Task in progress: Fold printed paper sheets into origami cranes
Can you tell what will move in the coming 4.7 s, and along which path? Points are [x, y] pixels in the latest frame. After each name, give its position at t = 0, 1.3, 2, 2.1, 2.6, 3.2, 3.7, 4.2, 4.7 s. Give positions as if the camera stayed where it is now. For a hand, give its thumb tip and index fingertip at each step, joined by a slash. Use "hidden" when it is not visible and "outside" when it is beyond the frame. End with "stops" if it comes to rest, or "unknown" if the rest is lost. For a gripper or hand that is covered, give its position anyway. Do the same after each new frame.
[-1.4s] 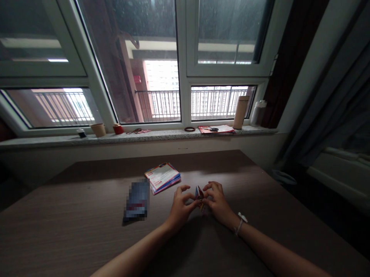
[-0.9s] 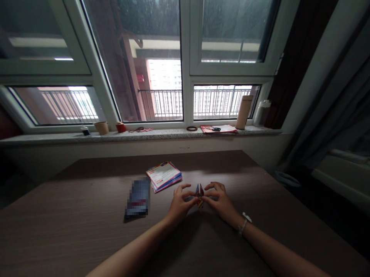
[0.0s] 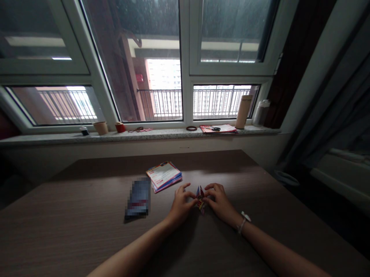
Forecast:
right hand: [204, 198]/[203, 199] [208, 191]/[206, 186] [204, 197]/[202, 195] stops

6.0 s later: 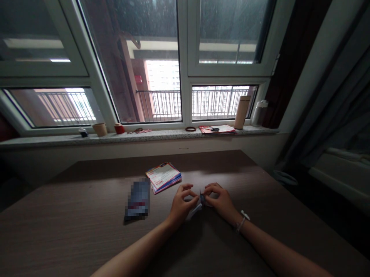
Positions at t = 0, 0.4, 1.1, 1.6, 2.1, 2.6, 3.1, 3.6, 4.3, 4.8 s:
origami paper crane: [199, 204] [199, 206] [199, 210] [201, 208] [203, 210] [203, 205] [205, 205] [205, 206] [207, 210] [209, 211]
left hand: [198, 197]/[197, 199] [199, 197]/[199, 196] [197, 200]/[198, 199] [199, 200]/[198, 200] [202, 204]/[200, 203] [202, 201]/[200, 201] [202, 199]/[200, 202] stops

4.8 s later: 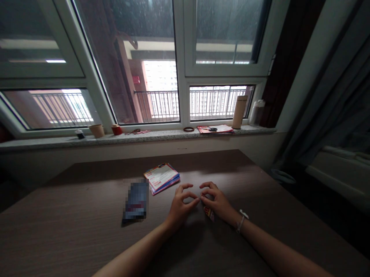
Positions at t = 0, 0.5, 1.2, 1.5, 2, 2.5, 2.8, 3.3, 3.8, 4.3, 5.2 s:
origami paper crane: [208, 211] [204, 208] [197, 200] [196, 197] [203, 195] [203, 197] [200, 197] [199, 199] [199, 197] [200, 200] [200, 195]
left hand: [198, 200]/[197, 201] [197, 198]/[196, 200] [190, 193]/[190, 195] [192, 193]/[192, 195] [189, 191]/[191, 192] [197, 197]/[195, 199] [196, 195]/[193, 201] [197, 197]/[196, 204] [196, 195]/[194, 203] [198, 197]/[195, 204] [196, 194]/[196, 201]
right hand: [201, 197]/[201, 200] [201, 196]/[201, 197] [201, 198]/[201, 196] [198, 204]/[199, 199] [205, 190]/[206, 193] [204, 191]/[204, 198] [201, 196]/[202, 199] [201, 197]/[201, 200] [202, 194]/[202, 199] [202, 195]/[204, 201] [204, 192]/[204, 195]

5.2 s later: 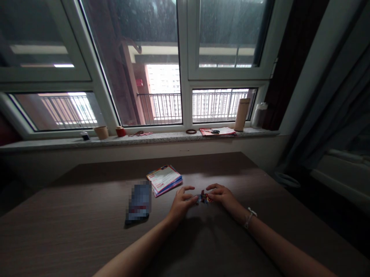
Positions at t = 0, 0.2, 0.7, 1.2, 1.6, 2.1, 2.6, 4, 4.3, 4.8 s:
origami paper crane: [202, 198] [203, 198] [204, 197] [204, 199] [203, 202] [203, 207] [202, 202] stops
left hand: [198, 197]/[198, 204] [198, 196]/[199, 203] [198, 195]/[198, 203] [199, 199]/[199, 198] [200, 199]/[199, 204] [201, 203]/[200, 206] [200, 200]/[199, 204] [200, 204]/[201, 195] [201, 209]/[201, 199] [199, 205]/[200, 197]
right hand: [207, 194]/[207, 198] [208, 193]/[208, 198] [209, 193]/[209, 197] [207, 196]/[207, 200] [204, 201]/[205, 202] [204, 207]/[206, 209] [205, 203]/[207, 205] [207, 202]/[209, 204] [207, 202]/[208, 204] [209, 205]/[206, 196]

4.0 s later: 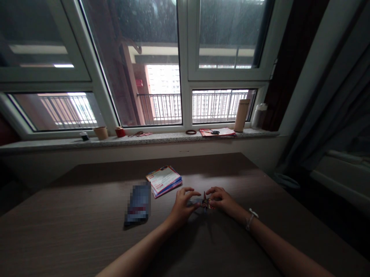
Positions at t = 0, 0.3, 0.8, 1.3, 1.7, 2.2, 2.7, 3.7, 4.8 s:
origami paper crane: [205, 202] [204, 203] [202, 202] [203, 202] [208, 196] [223, 189] [229, 184] [231, 187] [231, 187]
left hand: [200, 205]/[200, 196] [200, 210]/[201, 200] [199, 206]/[200, 198] [201, 205]/[200, 198] [205, 200]/[206, 193] [207, 201]/[208, 193] [207, 202]/[208, 194] [188, 189]/[187, 181] [178, 184]/[178, 184]
right hand: [207, 203]/[209, 205] [207, 203]/[208, 205] [208, 206]/[206, 197] [210, 204]/[207, 200] [214, 199]/[212, 197] [226, 192]/[225, 192] [232, 189]/[232, 189] [211, 203]/[205, 201] [211, 204]/[205, 201]

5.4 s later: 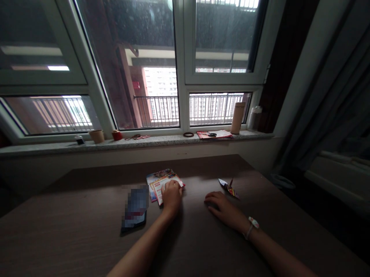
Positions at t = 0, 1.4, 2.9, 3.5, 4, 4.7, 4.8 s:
printed paper sheet: [169, 189] [195, 190] [197, 207] stops
left hand: [180, 187]/[180, 188] [185, 187]/[178, 186] [201, 212]/[199, 199] [201, 214]/[198, 198] [200, 214]/[194, 198] [202, 217]/[197, 198] [202, 217]/[196, 197]
right hand: [210, 207]/[204, 204] [210, 206]/[206, 203] [207, 205]/[200, 200] [206, 209]/[200, 196] [206, 209]/[203, 195] [205, 210]/[199, 197] [205, 211]/[200, 196]

